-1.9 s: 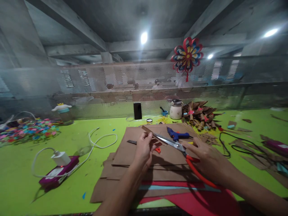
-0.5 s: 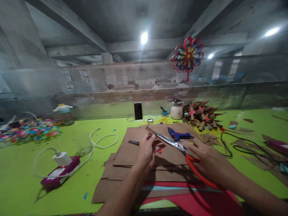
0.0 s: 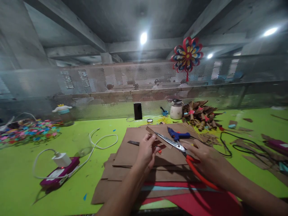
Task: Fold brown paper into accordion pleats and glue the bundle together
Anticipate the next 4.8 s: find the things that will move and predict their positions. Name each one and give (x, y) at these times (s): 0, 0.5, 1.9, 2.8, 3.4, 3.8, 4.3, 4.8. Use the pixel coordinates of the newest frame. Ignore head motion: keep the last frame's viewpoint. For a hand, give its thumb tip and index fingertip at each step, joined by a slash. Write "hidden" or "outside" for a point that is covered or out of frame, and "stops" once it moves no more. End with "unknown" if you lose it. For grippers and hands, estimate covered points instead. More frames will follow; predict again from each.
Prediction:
pleated brown paper bundle: (157, 136) (161, 139) (165, 143) (165, 142) (166, 143) stops
right hand: (195, 156)/(181, 145) (191, 157)/(180, 146) (197, 163)/(185, 151) (198, 163)/(185, 152) (197, 161)/(184, 149) (196, 161)/(184, 149) (194, 159)/(181, 146) (193, 161)/(181, 147)

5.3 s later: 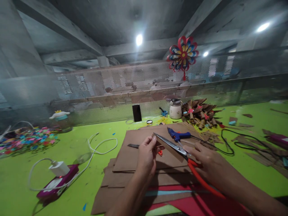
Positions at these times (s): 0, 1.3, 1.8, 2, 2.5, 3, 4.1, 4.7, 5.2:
large scissors with red and yellow handles: (187, 155) (173, 135) (179, 133) (181, 134) (182, 136) (180, 137) stops
pleated brown paper bundle: (167, 147) (161, 146) (168, 144) (168, 139) (175, 141) (173, 142) (158, 135) (159, 136) (151, 133)
left hand: (157, 137)/(157, 141) (156, 135)/(155, 134) (164, 143)/(169, 139) (177, 158)/(179, 146) (153, 137)/(155, 133) (164, 137)/(166, 140) (159, 135)/(157, 133) (163, 138)/(165, 138) (155, 134)/(155, 134)
right hand: (196, 162)/(182, 148) (166, 140)/(165, 137) (175, 134)/(174, 136) (175, 136)/(173, 137) (174, 141)/(174, 134) (173, 144)/(172, 136) (171, 143)/(167, 136) (170, 142)/(168, 134) (175, 144)/(173, 135)

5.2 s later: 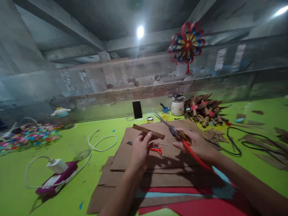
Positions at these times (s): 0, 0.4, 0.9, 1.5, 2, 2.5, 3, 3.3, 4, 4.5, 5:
large scissors with red and yellow handles: (179, 137) (185, 145) (184, 145) (185, 146) (186, 148) stops
right hand: (174, 144)/(173, 134) (184, 153)/(181, 140) (183, 152)/(179, 140) (186, 152)/(181, 141) (186, 154)/(181, 143) (186, 155)/(181, 143) (186, 155)/(181, 143) (187, 154)/(182, 142) (188, 154)/(183, 143) (185, 156)/(182, 143) (185, 156)/(182, 143)

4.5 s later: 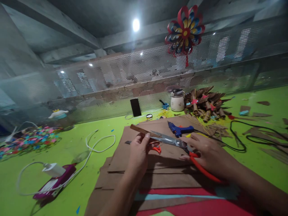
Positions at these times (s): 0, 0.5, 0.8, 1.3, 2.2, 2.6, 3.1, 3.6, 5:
large scissors with red and yellow handles: (186, 147) (187, 147) (187, 147) (186, 147) (192, 137) (212, 128) (219, 132) (189, 135) (171, 130)
pleated brown paper bundle: (145, 133) (147, 132) (147, 132) (146, 133) (145, 132) (148, 132) (148, 131) (154, 137) (167, 165)
left hand: (151, 134)/(151, 135) (153, 134)/(153, 134) (153, 134)/(153, 133) (153, 134)/(153, 134) (153, 137)/(149, 135) (152, 134)/(150, 142) (152, 135)/(151, 139) (157, 139)/(157, 140) (166, 144)/(168, 148)
right hand: (184, 156)/(181, 142) (185, 155)/(181, 141) (185, 155)/(181, 141) (186, 154)/(181, 140) (188, 141)/(188, 133) (213, 131)/(213, 128) (222, 134)/(219, 129) (179, 137)/(181, 127) (162, 137)/(158, 126)

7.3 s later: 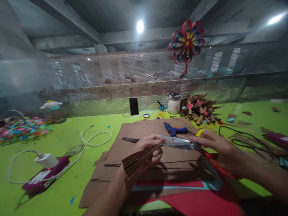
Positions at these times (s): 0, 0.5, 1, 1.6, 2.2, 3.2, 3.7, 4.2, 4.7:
large scissors with red and yellow handles: (200, 148) (213, 156) (216, 158) (216, 160) (216, 160) (217, 162) (217, 161) (214, 147) (203, 141)
pleated brown paper bundle: (141, 157) (146, 165) (147, 166) (147, 167) (147, 166) (148, 167) (148, 166) (161, 163) (161, 147)
left hand: (161, 141)/(162, 141) (168, 155)/(171, 154) (170, 155)/(175, 156) (171, 157)/(174, 157) (170, 156)/(175, 157) (172, 157)/(176, 158) (172, 156)/(175, 156) (167, 148)/(170, 138) (163, 142)/(155, 127)
right hand: (205, 150)/(189, 139) (223, 151)/(199, 147) (230, 154)/(204, 149) (226, 158)/(203, 151) (230, 157)/(203, 152) (229, 158)/(205, 154) (227, 156)/(205, 153) (214, 152)/(203, 142) (200, 145)/(197, 136)

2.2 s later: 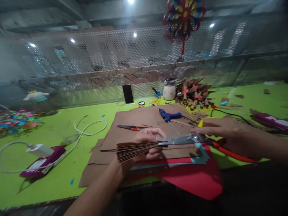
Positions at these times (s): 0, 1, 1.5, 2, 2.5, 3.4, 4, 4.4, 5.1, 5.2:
large scissors with red and yellow handles: (203, 140) (204, 141) (203, 140) (202, 129) (193, 124) (206, 124) stops
pleated brown paper bundle: (136, 150) (137, 151) (137, 150) (151, 146) (152, 132) (148, 126) (148, 128) (146, 123) (149, 121) (151, 121)
left hand: (159, 139)/(164, 140) (160, 140)/(164, 140) (160, 139)/(164, 139) (157, 132)/(161, 123) (154, 127)/(147, 113) (149, 121)/(148, 123) (139, 116)/(140, 119) (142, 118)/(144, 118) (155, 125)/(155, 126) (156, 126)/(157, 127)
right hand: (215, 137)/(192, 133) (215, 137)/(193, 136) (212, 136)/(193, 134) (202, 133)/(193, 125) (190, 128)/(188, 120) (147, 130)/(149, 138) (152, 129)/(157, 139) (153, 130)/(156, 135) (158, 123)/(159, 123) (159, 121)/(157, 120)

